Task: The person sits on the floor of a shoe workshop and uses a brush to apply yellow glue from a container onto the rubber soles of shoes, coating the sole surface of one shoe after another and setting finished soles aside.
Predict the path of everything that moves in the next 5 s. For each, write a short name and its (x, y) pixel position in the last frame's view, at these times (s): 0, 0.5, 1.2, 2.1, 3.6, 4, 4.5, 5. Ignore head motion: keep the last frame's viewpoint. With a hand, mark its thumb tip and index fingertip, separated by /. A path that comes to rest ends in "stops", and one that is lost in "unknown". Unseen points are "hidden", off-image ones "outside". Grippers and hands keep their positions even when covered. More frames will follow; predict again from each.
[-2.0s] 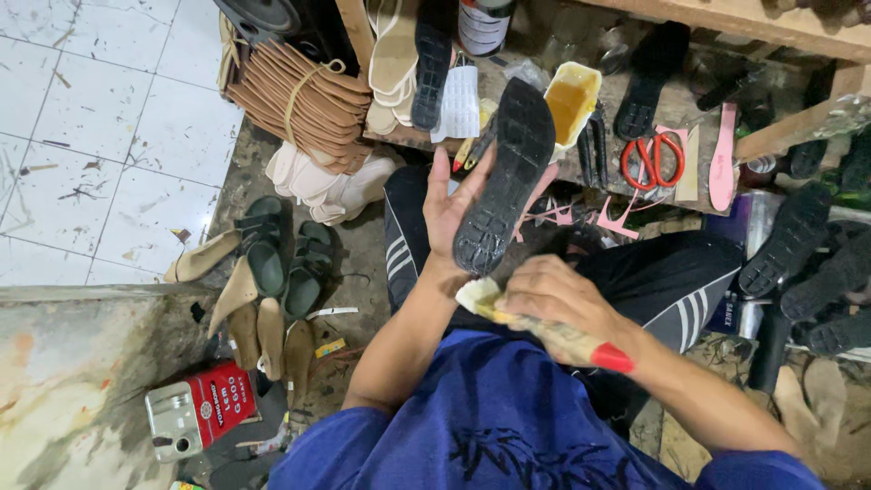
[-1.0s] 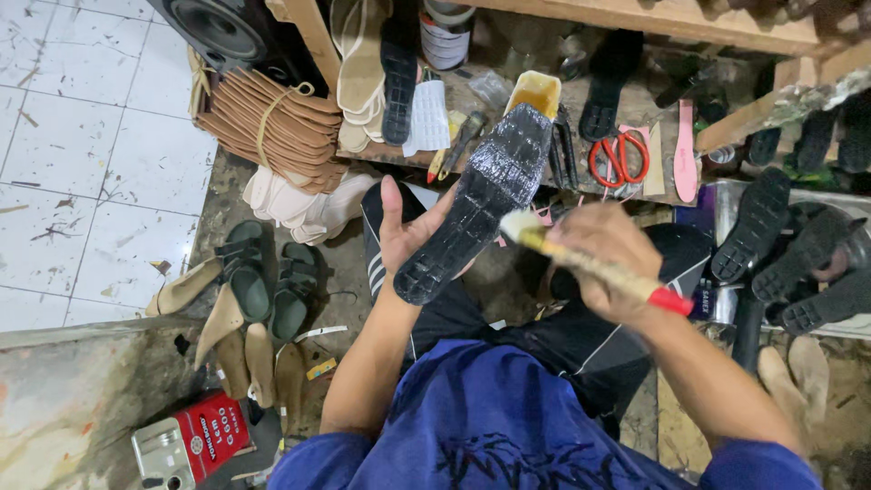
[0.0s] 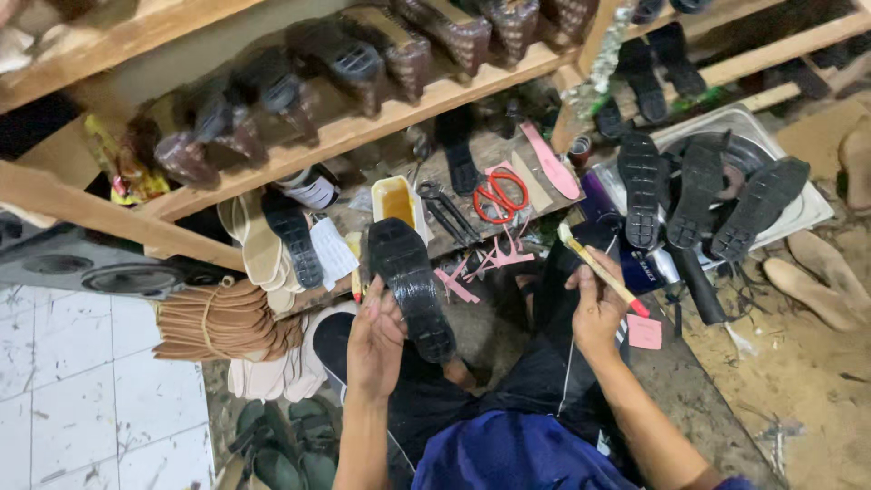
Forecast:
red-tipped glue brush: (602, 271) (618, 301) (567, 295) (435, 202) (399, 289) (399, 349) (413, 323) (442, 303)
black rubber sole: (411, 289) (520, 202) (515, 183) stops
black rubber sole: (293, 238) (293, 238) (290, 235) (367, 401) (369, 297) (356, 298) (358, 305) (358, 289)
left hand: (375, 301)/(388, 270) (511, 192)/(517, 177) (323, 270)/(300, 261) (324, 365)/(343, 359) (319, 307)/(323, 266) (310, 307)/(311, 264) (310, 307)/(314, 264) (310, 293)/(341, 258)
right hand: (583, 266)/(588, 248) (592, 299)/(623, 279) (548, 295)/(551, 272) (425, 217)/(421, 210) (380, 311)/(372, 299) (384, 365)/(371, 359) (401, 353)/(378, 350) (416, 327)/(408, 320)

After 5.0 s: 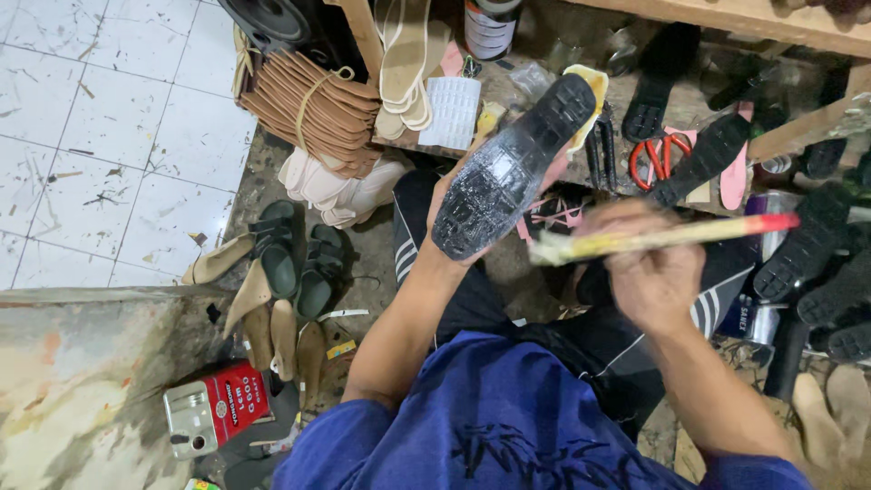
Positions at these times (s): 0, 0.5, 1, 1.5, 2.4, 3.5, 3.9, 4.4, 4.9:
red-tipped glue brush: (664, 237) (617, 193) (671, 200) (545, 239) (599, 231) (598, 192) (594, 195) (552, 239) (600, 246)
black rubber sole: (513, 166) (488, 164) (470, 217) (497, 234) (482, 237) (485, 208) (498, 200) (493, 187) (487, 200)
left hand: (482, 140)/(534, 124) (432, 142)/(452, 100) (435, 178)/(468, 144) (421, 197)/(522, 191) (408, 190)/(505, 190) (419, 206)/(486, 180) (416, 207)/(499, 170) (398, 195)/(498, 165) (386, 186)/(498, 168)
right hand: (611, 242)/(604, 230) (627, 200)/(595, 170) (635, 214)/(623, 200) (528, 235)/(524, 221) (572, 224)/(570, 207) (555, 200)/(555, 182) (555, 199)/(556, 177) (523, 244)/(519, 226) (556, 250)/(549, 234)

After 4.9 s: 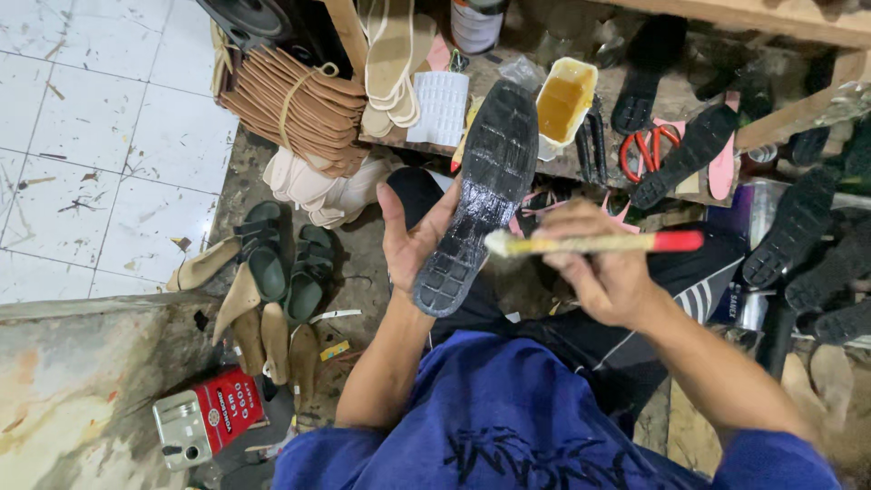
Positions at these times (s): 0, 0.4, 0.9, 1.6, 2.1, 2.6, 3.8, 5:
red-tipped glue brush: (595, 244) (549, 257) (503, 305) (515, 345) (489, 361) (648, 180) (697, 281) (550, 237)
black rubber sole: (479, 199) (484, 201) (490, 181) (476, 177) (457, 140) (479, 192) (448, 244) (406, 59)
left hand: (375, 187)/(489, 166) (407, 178)/(494, 163) (410, 178)/(491, 155) (397, 144)/(485, 118) (383, 160)/(446, 102) (378, 186)/(480, 160) (410, 216)/(438, 211) (545, 261)/(548, 233)
right hand: (550, 248)/(544, 232) (518, 259)/(504, 244) (499, 296)/(484, 273) (501, 324)/(488, 306) (477, 343)/(465, 324) (612, 163)/(612, 139) (677, 266)/(686, 253) (544, 268)/(569, 211)

